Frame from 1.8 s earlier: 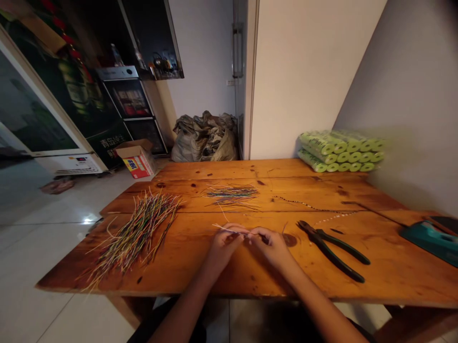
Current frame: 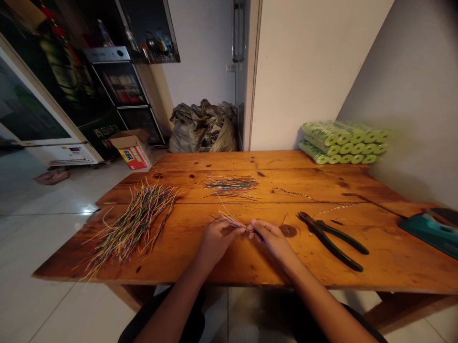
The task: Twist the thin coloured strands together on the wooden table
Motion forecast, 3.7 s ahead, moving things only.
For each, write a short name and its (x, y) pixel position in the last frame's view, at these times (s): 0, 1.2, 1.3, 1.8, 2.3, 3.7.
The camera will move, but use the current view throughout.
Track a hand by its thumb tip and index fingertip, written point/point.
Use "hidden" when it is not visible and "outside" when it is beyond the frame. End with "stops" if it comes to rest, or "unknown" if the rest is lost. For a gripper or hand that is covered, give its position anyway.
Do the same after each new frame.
right hand: (253, 219)/(249, 235) (249, 229)/(248, 228) (249, 228)/(250, 225) (250, 223)/(248, 226) (250, 224)/(248, 238) (249, 230)/(245, 235)

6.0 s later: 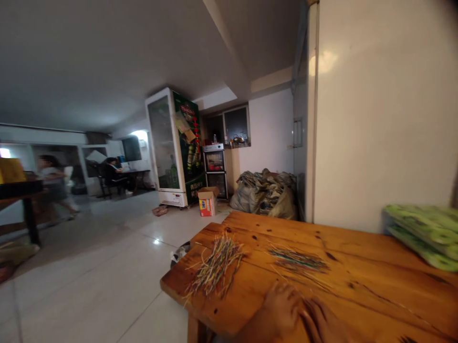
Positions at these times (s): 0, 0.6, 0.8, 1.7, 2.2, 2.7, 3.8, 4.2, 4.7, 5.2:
small bunch of thin coloured strands: hidden hidden hidden hidden hidden hidden (290, 286) (286, 285) (295, 264) (295, 261)
left hand: (302, 308)/(305, 296) (300, 309)/(304, 296) (298, 305)/(304, 295) (298, 305)/(304, 291) (287, 291)/(289, 293) (273, 278)/(276, 280) (290, 279)/(298, 288) (287, 278)/(292, 280) (297, 264)/(300, 271) (295, 256)/(298, 261)
right hand: (306, 312)/(304, 302) (301, 313)/(295, 308) (326, 298)/(319, 295) (311, 305)/(302, 290) (301, 286)/(302, 292) unknown

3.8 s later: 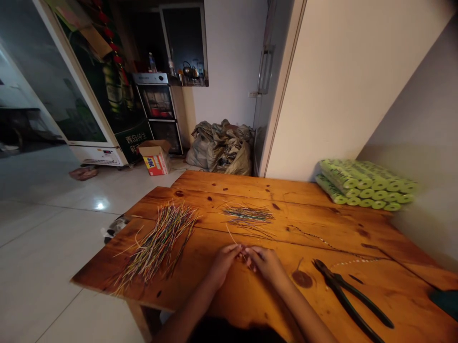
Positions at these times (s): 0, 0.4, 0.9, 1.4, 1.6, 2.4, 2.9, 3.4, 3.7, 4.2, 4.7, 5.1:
small bunch of thin coloured strands: (240, 250) (237, 251) (247, 229) (248, 224) (248, 224) (250, 225) stops
left hand: (242, 245)/(248, 249) (238, 246)/(243, 243) (249, 230)/(251, 234) (248, 220)/(250, 223) (247, 220)/(250, 222) (250, 222)/(252, 225) (249, 221)/(251, 223) (249, 222)/(251, 222) (249, 222)/(251, 223) (250, 222)/(251, 224) (253, 223)/(251, 228) (254, 224)/(251, 228)
right hand: (247, 248)/(244, 261) (243, 253)/(244, 268) (252, 233)/(248, 245) (263, 231)/(263, 233) (262, 229)/(263, 232) (261, 226)/(260, 231) (262, 226)/(261, 229) (262, 226)/(261, 229) (260, 227)/(259, 231) (259, 228)/(257, 232) (256, 230)/(254, 235) (255, 230)/(253, 234)

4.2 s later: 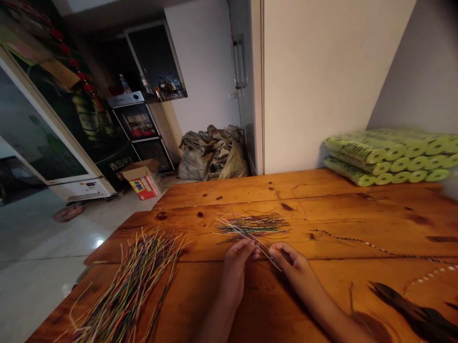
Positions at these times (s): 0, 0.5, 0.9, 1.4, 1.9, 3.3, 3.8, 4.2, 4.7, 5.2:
small bunch of thin coloured strands: (259, 246) (258, 247) (259, 249) (249, 244) (240, 240) (251, 250) (266, 262) (252, 248) (243, 241) (239, 238)
left hand: (255, 243)/(258, 245) (259, 244)/(259, 250) (261, 245)/(259, 250) (248, 239)/(254, 242) (239, 235)/(246, 234) (252, 248)/(257, 249) (258, 257)/(264, 243) (248, 243)/(251, 246) (245, 242)/(245, 239) (239, 240)/(239, 237)
right hand: (271, 250)/(270, 256) (267, 254)/(267, 261) (266, 256)/(264, 260) (262, 236)/(259, 248) (237, 203)/(239, 199) (248, 245)/(245, 245) (263, 268)/(266, 270) (255, 252)/(256, 260) (353, 255)/(343, 251) outside/(349, 315)

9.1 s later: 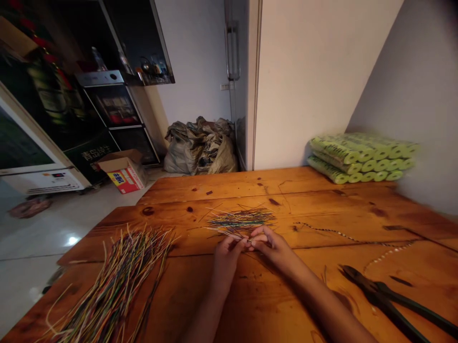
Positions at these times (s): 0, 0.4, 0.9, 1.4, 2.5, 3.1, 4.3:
left hand: (246, 237)/(247, 239) (245, 239)/(248, 241) (245, 238)/(247, 242) (247, 240)/(248, 240) (237, 232)/(243, 234) (251, 241)/(250, 235) (253, 248)/(254, 242)
right hand: (253, 239)/(253, 236) (251, 239)/(252, 236) (252, 236)/(253, 246) (251, 241)/(252, 248) (254, 238)/(255, 250) (258, 235)/(259, 246) (258, 242)/(262, 254)

